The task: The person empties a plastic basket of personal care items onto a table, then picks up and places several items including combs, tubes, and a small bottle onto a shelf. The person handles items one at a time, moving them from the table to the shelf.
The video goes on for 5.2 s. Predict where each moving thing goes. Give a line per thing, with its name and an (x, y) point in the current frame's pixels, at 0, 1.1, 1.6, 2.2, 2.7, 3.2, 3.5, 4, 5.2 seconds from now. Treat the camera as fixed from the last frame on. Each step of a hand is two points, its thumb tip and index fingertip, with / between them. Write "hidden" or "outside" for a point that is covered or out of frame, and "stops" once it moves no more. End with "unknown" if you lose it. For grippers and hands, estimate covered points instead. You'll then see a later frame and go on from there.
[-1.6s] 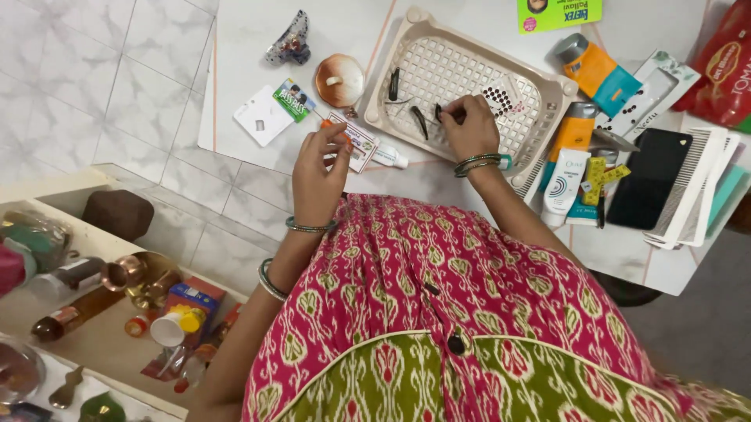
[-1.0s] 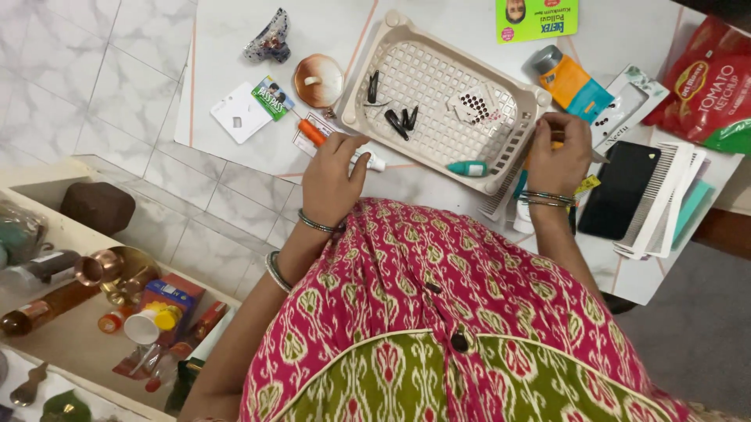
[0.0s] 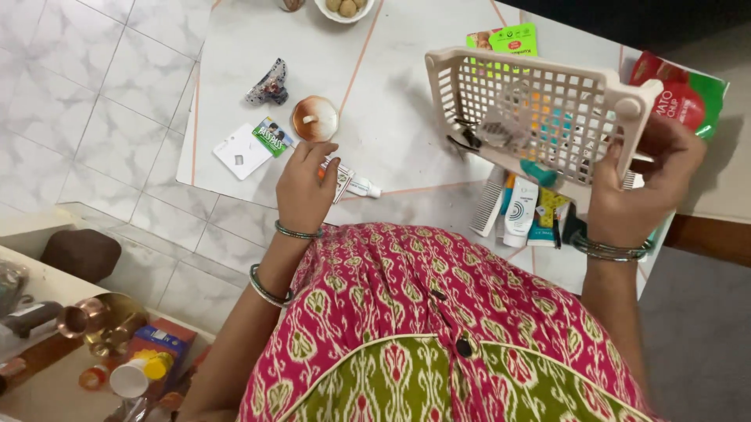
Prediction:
beige plastic basket: (534, 115) (455, 122) (474, 128) (494, 148) (551, 155) (651, 136) (668, 114) (344, 153) (298, 118)
patterned hair claw clip: (269, 84) (269, 84) (269, 84) (318, 108) (399, 114) stops
round brown and white lidded pot: (315, 118) (315, 118) (315, 118) (348, 131) (431, 134) (441, 121) stops
small white card: (241, 152) (239, 153) (258, 148) hidden hidden (400, 158) stops
green Pass Pass sachet: (272, 137) (272, 137) (277, 138) (315, 151) (390, 149) (416, 147) stops
small orange tube: (323, 172) (323, 172) (323, 172) (322, 183) (392, 205) (380, 185) (391, 178) hidden (399, 176)
flat white printed packet: (338, 181) (338, 181) (338, 181) (340, 196) (392, 217) (383, 205) (409, 193) hidden (418, 191)
small teal bottle: (539, 172) (437, 197) stops
dotted bindi cards: (505, 123) hidden (475, 154) stops
left hand: (335, 161)/(334, 146) (234, 166)/(221, 150) (237, 128)/(211, 103) (312, 130)/(308, 107) (398, 139)/(390, 113) (348, 199)/(333, 204) (392, 200)/(374, 191) (203, 164)/(252, 163) (206, 133)/(186, 109)
right hand: (612, 147)/(655, 121) (493, 145)/(487, 135) (523, 144)/(517, 130) (575, 162)/(585, 146) (641, 191)/(672, 179) (734, 220)/outside (696, 200)/(716, 171) (421, 134)/(419, 136) (496, 225)/(503, 212)

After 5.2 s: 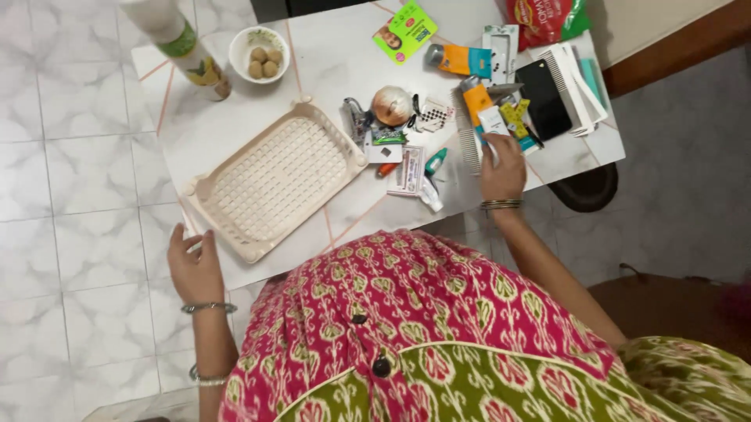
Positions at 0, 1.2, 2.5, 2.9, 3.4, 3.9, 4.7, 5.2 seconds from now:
bunch of white and teal combs: (577, 88) (567, 81) (404, 66) (240, 213) (258, 198) (309, 174) (294, 179) (281, 198)
long white comb: (468, 143) (468, 143) (468, 143) (468, 143) (468, 143) (461, 132) (460, 151) (298, 174)
left hand: (209, 233)/(179, 226) (301, 201)/(277, 190) (224, 237)/(192, 231) (253, 239)/(221, 223) (296, 219)/(244, 190) (304, 209)/(269, 181) (301, 208)/(263, 179) (287, 214)/(251, 183)
right hand: (485, 149)/(484, 135) (554, 101)/(594, 82) (428, 94)/(425, 58) (295, 207)/(267, 191) (290, 213)/(261, 191) (458, 151)/(472, 136) (473, 166)/(465, 161) (336, 148)/(322, 142)

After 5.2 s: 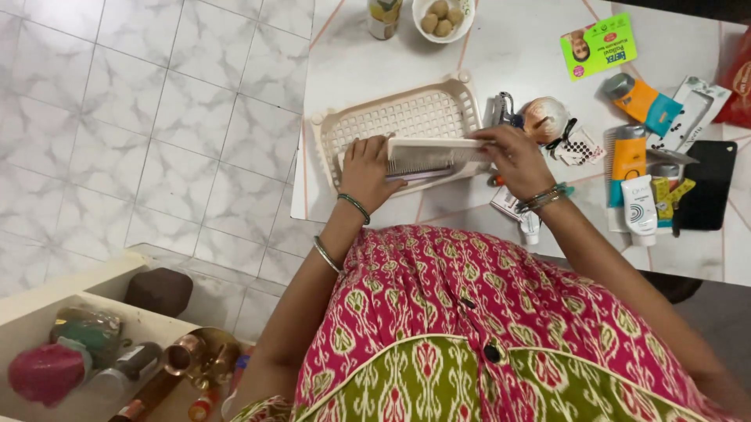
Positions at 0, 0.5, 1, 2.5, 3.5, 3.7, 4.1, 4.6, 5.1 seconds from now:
bunch of white and teal combs: (417, 171) (413, 163) (415, 175) (372, 163) (390, 158) stops
long white comb: (432, 150) (411, 128) (419, 159) (375, 179) (383, 175) stops
orange and teal tube: (628, 158) (628, 158) (628, 158) (628, 158) (623, 150) (634, 144) (605, 203) (533, 196) (566, 158)
orange and teal tube: (643, 102) (643, 102) (643, 102) (643, 102) (643, 102) (643, 102) (643, 102) (628, 98) (697, 173)
left hand: (402, 182)/(388, 139) (387, 142)/(382, 112) (407, 184)/(402, 151) (374, 199)/(377, 155) (487, 212)/(485, 167) (550, 207)/(548, 165) (600, 150)/(620, 181) (575, 200)/(576, 193) (598, 147)/(598, 145)
right hand: (489, 146)/(478, 135) (435, 135)/(427, 124) (474, 160)/(465, 150) (431, 203)/(434, 158) (613, 156)/(664, 127) (624, 154)/(670, 124) (646, 244)/(693, 177) (637, 116)/(663, 90) (738, 162)/(745, 136)

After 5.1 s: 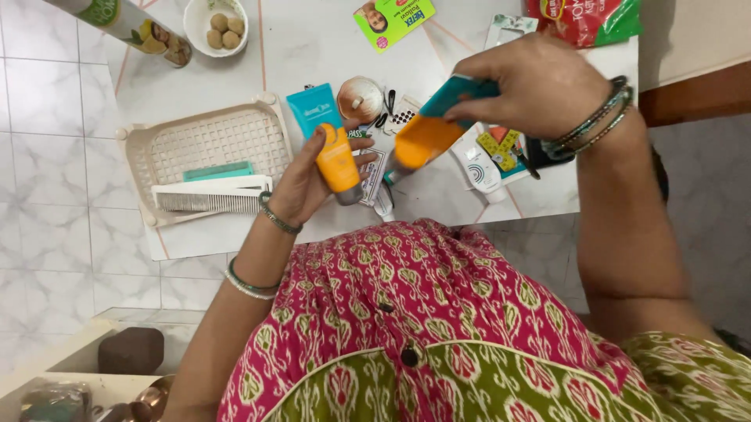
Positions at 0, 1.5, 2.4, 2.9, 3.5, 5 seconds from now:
orange and teal tube: (327, 143) (312, 193) (319, 194) (316, 206) (190, 319) (179, 418)
orange and teal tube: (434, 127) (356, 168) (362, 167) (358, 183) (237, 279) (241, 384)
white sunscreen tube: (479, 168) (346, 205) (364, 196) (358, 212) (270, 280) (302, 273)
coral and teal tube: (505, 150) (505, 150) (502, 114) (532, 72) (295, 180) (237, 273)
left hand: (318, 130)/(353, 122) (300, 190)/(345, 174) (346, 206)/(360, 185) (343, 221)/(357, 201) (235, 317)/(254, 282) (234, 418)/(226, 370)
right hand: (456, 107)/(457, 79) (394, 245)/(392, 208) (494, 127)/(519, 105) (553, 44)/(527, 44) (311, 197)/(298, 180) (301, 308)/(301, 298)

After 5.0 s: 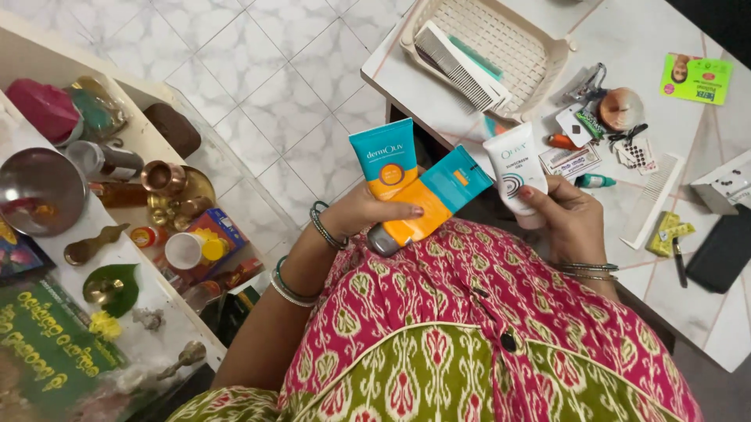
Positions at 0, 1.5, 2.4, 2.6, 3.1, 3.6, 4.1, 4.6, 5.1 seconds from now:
orange and teal tube: (388, 173) (566, 168) (568, 88) (547, 98) (531, 70) (545, 66) stops
orange and teal tube: (432, 199) (680, 180) (689, 197) (698, 196) (647, 174) (675, 165) (672, 186) (660, 215) outside
white sunscreen tube: (518, 173) (564, 145) stops
coral and teal tube: (494, 124) (521, 122) stops
left hand: (416, 216)/(428, 180) (595, 174)/(588, 182) (550, 114)/(539, 87) (559, 102)/(551, 103) (516, 84)/(516, 61) (717, 140)/outside (714, 130)/(726, 122) (715, 127)/(723, 131) outside
right hand: (526, 189)/(524, 184) (697, 167)/(691, 147) (703, 183)/(687, 168) (715, 181)/(708, 161) (668, 167)/(665, 144) (672, 157)/(637, 146) (664, 151)/(621, 190) (654, 191)/(595, 180) (726, 142)/(704, 125)

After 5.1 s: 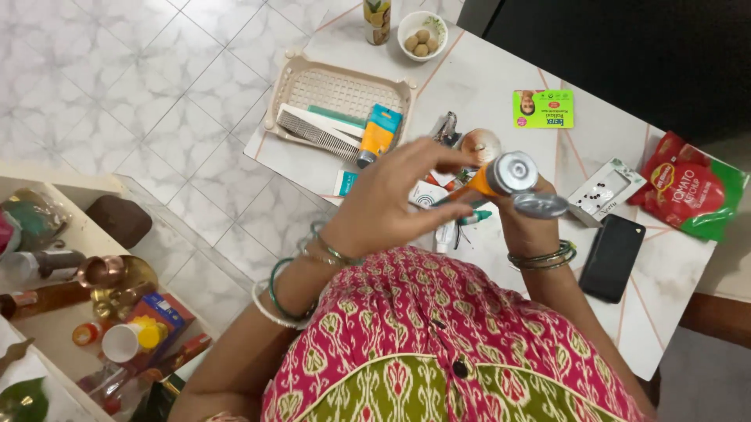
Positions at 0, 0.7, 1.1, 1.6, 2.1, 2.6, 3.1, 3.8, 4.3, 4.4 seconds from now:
orange and teal tube: (487, 184) (423, 229) (435, 212) (433, 198) (421, 226) (418, 241) (416, 225) (445, 224) (450, 223) (450, 221)
left hand: (467, 190)/(465, 148) (406, 235)/(408, 219) (409, 237)/(407, 218) (407, 231)/(399, 208) (397, 229)/(396, 206) (397, 235)/(405, 216) (397, 214)/(402, 202) (416, 210)/(434, 175) (438, 210)/(457, 175) (441, 216)/(450, 176)
right hand: (495, 195)/(491, 176) (449, 228)/(446, 211) (457, 211)/(460, 196) (434, 232)/(432, 213) (435, 231)/(432, 208) (438, 235)/(430, 213) (438, 214)/(429, 205) (451, 226)/(462, 191) (456, 221)/(474, 160) (456, 216)/(469, 157)

